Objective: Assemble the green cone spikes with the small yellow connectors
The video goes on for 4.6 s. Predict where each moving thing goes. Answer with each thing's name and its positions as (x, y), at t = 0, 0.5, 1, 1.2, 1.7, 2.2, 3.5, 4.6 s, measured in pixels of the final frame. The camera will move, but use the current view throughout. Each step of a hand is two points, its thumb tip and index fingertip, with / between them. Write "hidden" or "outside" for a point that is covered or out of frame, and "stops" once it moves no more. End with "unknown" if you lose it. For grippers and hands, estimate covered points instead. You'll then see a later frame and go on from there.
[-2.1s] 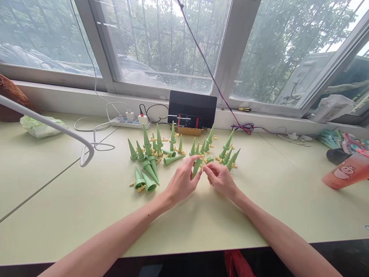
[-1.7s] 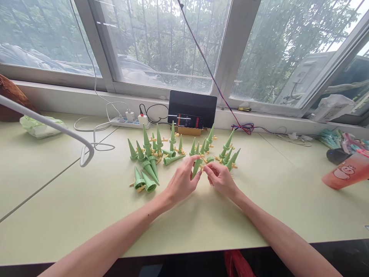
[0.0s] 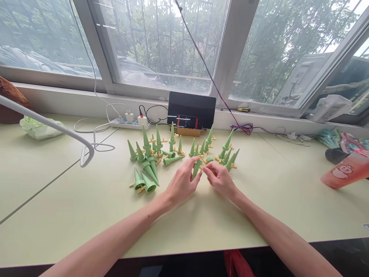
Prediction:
green cone spike: (197, 168) (197, 167) (197, 167) (197, 167) (197, 166) (198, 171) (198, 175) (198, 164)
left hand: (200, 172)/(201, 162) (200, 171)/(201, 161) (200, 172)/(201, 161) (200, 172)/(201, 161) (201, 170)/(201, 160) (193, 171)/(202, 159) (199, 178)/(191, 184) (194, 174)/(193, 181)
right hand: (204, 167)/(206, 174) (203, 170)/(205, 174) (202, 169)/(205, 174) (203, 168)/(206, 174) (203, 166)/(206, 173) (204, 165)/(206, 172) (199, 176)/(201, 177) (198, 168)/(198, 165)

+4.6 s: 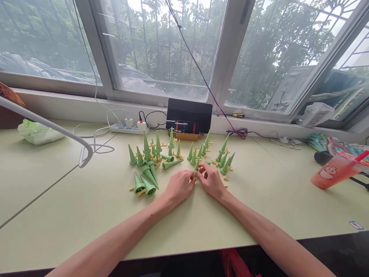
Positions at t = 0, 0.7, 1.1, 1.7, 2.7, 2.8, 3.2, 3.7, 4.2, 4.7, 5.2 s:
green cone spike: (197, 168) (193, 161) stops
green cone spike: (171, 164) (171, 164) (171, 164) (171, 164) (171, 164) (171, 164) (171, 164) (171, 164) (179, 164) (180, 156) (200, 165)
left hand: (192, 177)/(192, 184) (192, 180)/(194, 187) (192, 181)/(194, 187) (193, 184)/(193, 190) (193, 185)/(193, 191) (193, 186)/(193, 191) (189, 174)/(188, 180) (172, 165)/(171, 163) (174, 170)/(174, 171) (184, 161)/(179, 151) (195, 168)/(196, 164)
right hand: (196, 172)/(196, 168) (197, 172)/(195, 160) (199, 172)/(196, 162) (186, 132)/(187, 122) (183, 138)/(182, 124) (185, 146)/(180, 136) (204, 169)/(199, 171) (195, 179)/(194, 185) (204, 167)/(202, 172) (205, 169)/(202, 169) (206, 168)/(205, 168)

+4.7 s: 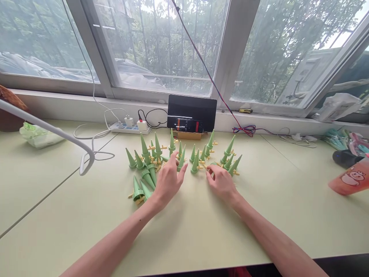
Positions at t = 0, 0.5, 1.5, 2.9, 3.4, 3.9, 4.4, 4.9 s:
green cone spike: (182, 159) (203, 171) (208, 181) (196, 167) (195, 169) (190, 167) (193, 169) (193, 170)
left hand: (185, 164)/(180, 154) (198, 173)/(199, 169) (209, 182)/(209, 186) (195, 170)/(199, 167) (198, 169)/(201, 171) (193, 166)/(192, 165) (196, 168)/(195, 170) (197, 168)/(195, 171)
right hand: (208, 172)/(206, 171) (210, 170)/(209, 170) (209, 177)/(208, 178) (204, 176)/(205, 178) (203, 180)/(204, 182) (204, 173)/(203, 176) stops

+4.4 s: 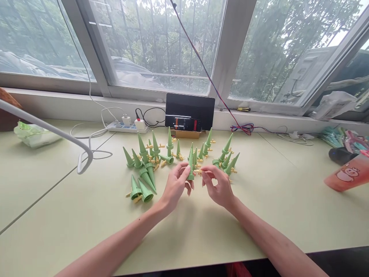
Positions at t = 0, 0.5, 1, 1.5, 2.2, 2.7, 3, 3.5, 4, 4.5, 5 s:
left hand: (194, 166)/(192, 168) (194, 167)/(192, 169) (196, 167)/(194, 170) (196, 167)/(194, 170) (195, 168)/(191, 169) (194, 169)/(191, 169) (194, 169)/(192, 168) (193, 166)/(191, 166) (195, 168)/(195, 163) (197, 170)/(195, 166) (199, 174)/(198, 166)
right hand: (204, 174)/(200, 174) (203, 174)/(199, 174) (203, 173)/(200, 175) (202, 172)/(200, 174) (202, 173)/(200, 177) (201, 174)/(201, 178) (201, 173)/(202, 179) (198, 176)/(197, 173) (201, 173)/(200, 174) (200, 175)/(199, 178) (202, 173)/(204, 181)

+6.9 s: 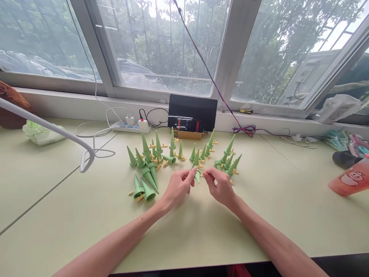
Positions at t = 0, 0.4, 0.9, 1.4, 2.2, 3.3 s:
left hand: (198, 169)/(193, 187) (201, 174)/(196, 181) (202, 174)/(199, 176) (193, 164)/(192, 184) (196, 165)/(198, 189) (204, 177)/(201, 171)

